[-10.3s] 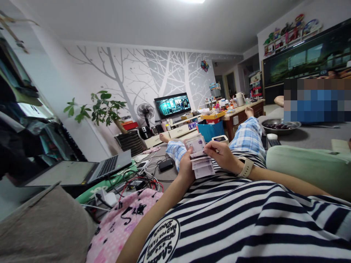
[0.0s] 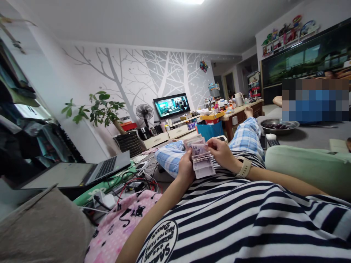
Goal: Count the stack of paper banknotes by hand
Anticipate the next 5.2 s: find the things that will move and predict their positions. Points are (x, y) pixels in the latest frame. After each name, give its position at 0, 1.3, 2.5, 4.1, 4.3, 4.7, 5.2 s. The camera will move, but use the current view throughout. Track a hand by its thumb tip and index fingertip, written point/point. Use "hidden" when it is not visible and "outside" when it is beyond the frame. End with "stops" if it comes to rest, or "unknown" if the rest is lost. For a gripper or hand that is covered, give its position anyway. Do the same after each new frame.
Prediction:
right hand: (205, 148)/(207, 149) (206, 144)/(208, 148) (202, 150)/(208, 149) (204, 150)/(206, 156) (205, 149)/(207, 158) (203, 148)/(210, 150) (206, 145)/(209, 151)

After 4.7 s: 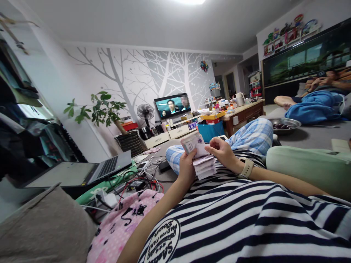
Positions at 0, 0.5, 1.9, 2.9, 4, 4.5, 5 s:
left hand: (198, 149)/(198, 146) (193, 147)/(197, 148) stops

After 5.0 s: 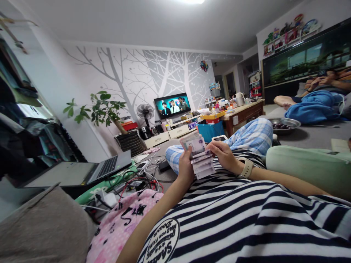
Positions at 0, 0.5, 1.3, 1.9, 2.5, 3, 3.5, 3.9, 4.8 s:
right hand: (209, 145)/(209, 154) (206, 147)/(210, 146) (207, 146)/(210, 152) (207, 147)/(208, 150) (207, 147)/(209, 151) (208, 146)/(208, 157) (205, 147)/(211, 150) (206, 146)/(211, 150) (207, 145)/(209, 147)

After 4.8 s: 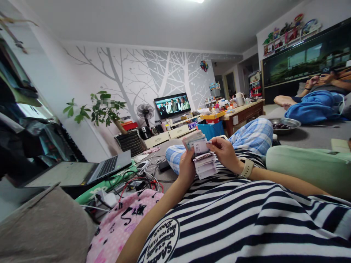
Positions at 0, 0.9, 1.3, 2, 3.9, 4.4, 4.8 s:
right hand: (207, 145)/(209, 147) (206, 150)/(206, 155) (205, 150)/(207, 156) (206, 149)/(208, 158) (206, 150)/(208, 155) (204, 152)/(209, 158) (204, 149)/(210, 144)

